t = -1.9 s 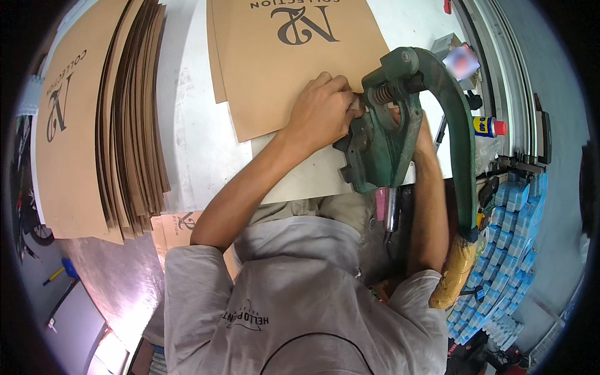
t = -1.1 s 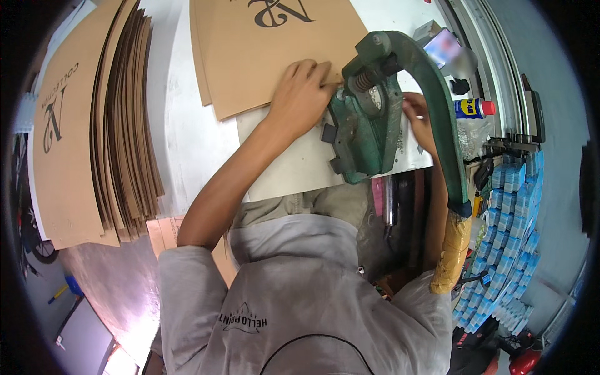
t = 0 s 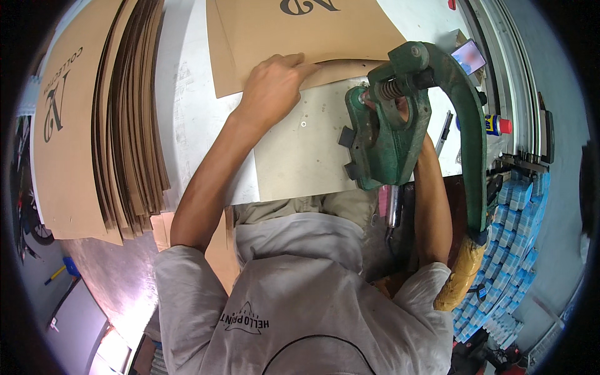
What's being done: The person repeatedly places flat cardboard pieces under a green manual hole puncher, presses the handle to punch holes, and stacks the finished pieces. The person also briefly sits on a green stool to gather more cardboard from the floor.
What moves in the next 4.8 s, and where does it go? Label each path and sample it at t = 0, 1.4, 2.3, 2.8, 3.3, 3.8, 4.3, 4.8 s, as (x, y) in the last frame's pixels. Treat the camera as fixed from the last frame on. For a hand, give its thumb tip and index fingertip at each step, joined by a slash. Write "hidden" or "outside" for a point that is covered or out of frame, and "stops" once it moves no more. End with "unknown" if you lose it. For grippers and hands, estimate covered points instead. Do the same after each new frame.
brown paper bag with logo: (307, 26) (304, 60) stops
left hand: (288, 82)/(314, 63) (344, 115)/(357, 101) (351, 126)/(363, 111) (349, 126)/(361, 111) (349, 124)/(361, 111) (349, 125)/(362, 109) (348, 123)/(358, 108) (339, 108)/(344, 90)
right hand: (374, 101)/(371, 83) (442, 147)/(442, 137) (411, 110)/(409, 101) (408, 119)/(416, 104) (416, 121)/(414, 109) (414, 121)/(412, 109) (411, 107)/(405, 99) (448, 103)/(442, 102)

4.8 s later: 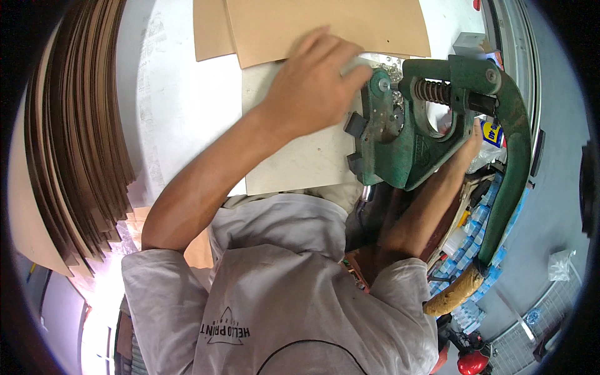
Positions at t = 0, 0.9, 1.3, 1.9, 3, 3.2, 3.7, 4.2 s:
brown paper bag with logo: (328, 21) outside outside outside (377, 11) (378, 10) (375, 11) outside
green punch press lever with taped grip: (515, 173) (515, 173) (515, 173) (515, 173) (515, 173) (515, 173) (504, 218) (489, 183)
left hand: (351, 89)/(362, 70) (305, 29)/(296, 11) (299, 28)/(288, 6) (285, 45)/(319, 30) (375, 94)/(375, 78) (377, 93)/(376, 77) (375, 89)/(373, 71) (347, 9)/(345, 4)
right hand: (461, 105)/(454, 101) (415, 120)/(420, 118) (417, 114)/(421, 105) (394, 90)/(392, 76) (412, 90)/(404, 89) (413, 95)/(406, 95) (443, 293)/(481, 218) (411, 121)/(419, 112)

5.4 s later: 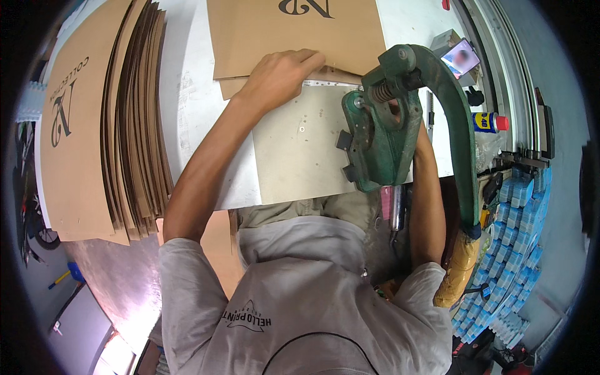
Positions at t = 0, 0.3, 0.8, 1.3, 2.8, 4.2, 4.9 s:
brown paper bag with logo: (298, 30) (300, 40) (302, 54) (300, 33) (302, 32) (343, 39) (48, 110)
left hand: (299, 77)/(315, 62) (335, 87)/(342, 78) (356, 111)/(351, 94) (343, 99)/(345, 86) (283, 88)/(307, 69) (353, 101)/(352, 88) (68, 235)/(64, 223)
right hand: (380, 102)/(372, 97) (394, 88)/(383, 86) (470, 193)/(475, 155) (432, 125)/(429, 115) (370, 100)/(369, 95) (500, 167)/(481, 120) (403, 129)/(405, 124)

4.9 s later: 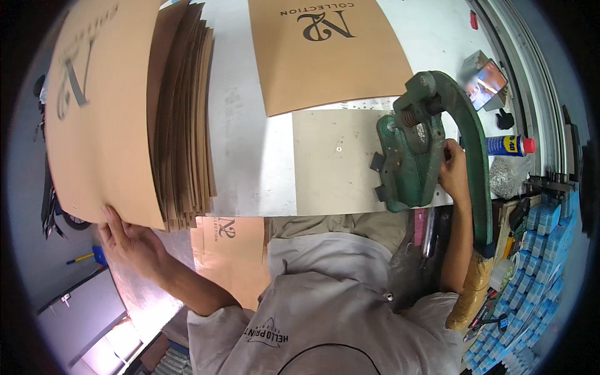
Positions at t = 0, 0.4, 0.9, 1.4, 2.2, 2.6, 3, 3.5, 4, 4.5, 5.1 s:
brown paper bag with logo: (101, 103) (123, 121) stops
brown paper bag with logo: (328, 47) (328, 47) (329, 46) (337, 66) (340, 76) (332, 55) (331, 56) (336, 48) (338, 37) (376, 69) (375, 71)
green punch press lever with taped grip: (479, 173) (479, 173) (479, 173) (479, 173) (486, 171) (486, 176) (486, 176) (486, 176) (486, 176) (486, 176) (461, 155)
left hand: (108, 214)/(105, 203) (112, 241)/(116, 245) (353, 90)/(356, 71) (373, 117)/(377, 107) (383, 132)/(386, 122) (353, 116)/(353, 100) (326, 108)/(335, 89) (324, 101)/(340, 86) (323, 77)/(340, 62) (383, 130)/(387, 118) (394, 134)/(391, 121)
right hand: (435, 152)/(437, 147) (440, 151)/(442, 147) (413, 120)/(405, 113) (421, 120)/(409, 118) (473, 238)/(494, 184) (447, 137)/(447, 131) (446, 134)/(448, 130) (420, 127)/(416, 121) (403, 98)/(398, 93) (421, 125)/(411, 124) (402, 235)/(412, 186)

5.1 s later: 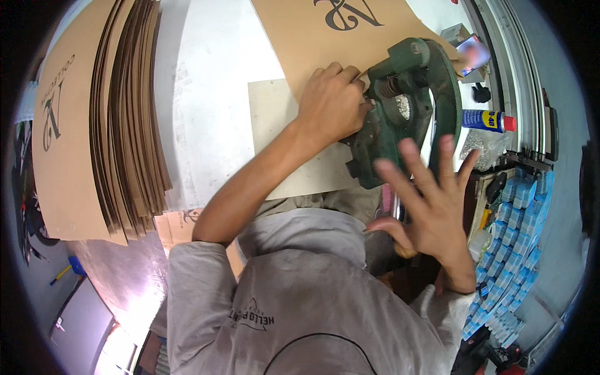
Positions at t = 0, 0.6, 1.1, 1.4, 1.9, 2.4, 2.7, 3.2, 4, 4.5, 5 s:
brown paper bag with logo: (342, 36) (237, 1) (286, 22) (284, 12) (290, 40) (286, 43) (292, 43) (296, 52) (288, 41) (300, 34) (308, 34)
green punch press lever with taped grip: (446, 131) (476, 153) stops
left hand: (365, 104)/(361, 89) (253, 1)/(248, 5) (312, 73)/(302, 58) (279, 56)/(290, 43) (329, 92)/(347, 76) (344, 83)/(356, 71) (355, 94)/(356, 75) (358, 107)/(355, 87) (328, 120)/(336, 96) (282, 101)/(310, 74) (293, 93)/(322, 71)
right hand: (382, 218)/(393, 165) (413, 105)/(414, 97) (395, 101)/(392, 89) (376, 101)/(374, 85) (387, 81)/(375, 77) (388, 82)/(376, 77) (396, 88)/(382, 83) (476, 145)/(479, 121) (414, 103)/(416, 98) (395, 99)/(396, 88) (384, 94)/(381, 84)

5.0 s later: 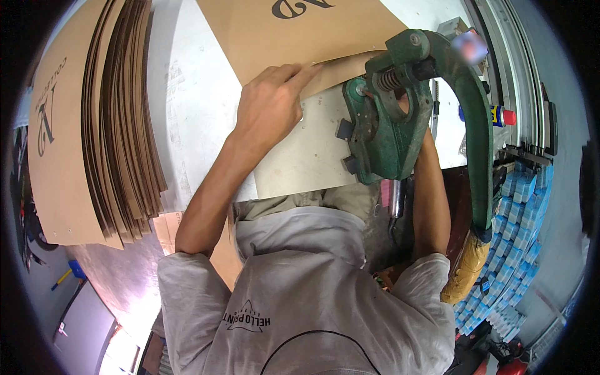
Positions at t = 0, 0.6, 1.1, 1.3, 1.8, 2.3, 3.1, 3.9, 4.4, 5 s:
brown paper bag with logo: (302, 28) (341, 28) (343, 34) (337, 37) (336, 30) (333, 26) (97, 40) (123, 141) hidden hidden
green punch press lever with taped grip: (479, 145) (479, 145) (479, 145) (479, 145) (479, 145) (488, 167) (479, 153) stops
left hand: (288, 88)/(317, 65) (349, 85)/(354, 70) (359, 103)/(355, 86) (352, 107)/(347, 91) (355, 99)/(351, 83) (354, 100)/(346, 83) (51, 165)/(56, 157) (170, 213)/(175, 221) (215, 224)/(218, 242) (212, 220)/(219, 234)
right hand: (381, 87)/(378, 78) (394, 72)/(381, 67) (389, 91)/(379, 89) (385, 92)/(374, 90) (403, 96)/(397, 94) (466, 300)/(509, 205) (419, 207)/(414, 185) (325, 223)/(324, 209) (295, 212)/(300, 200) (283, 202)/(292, 191)

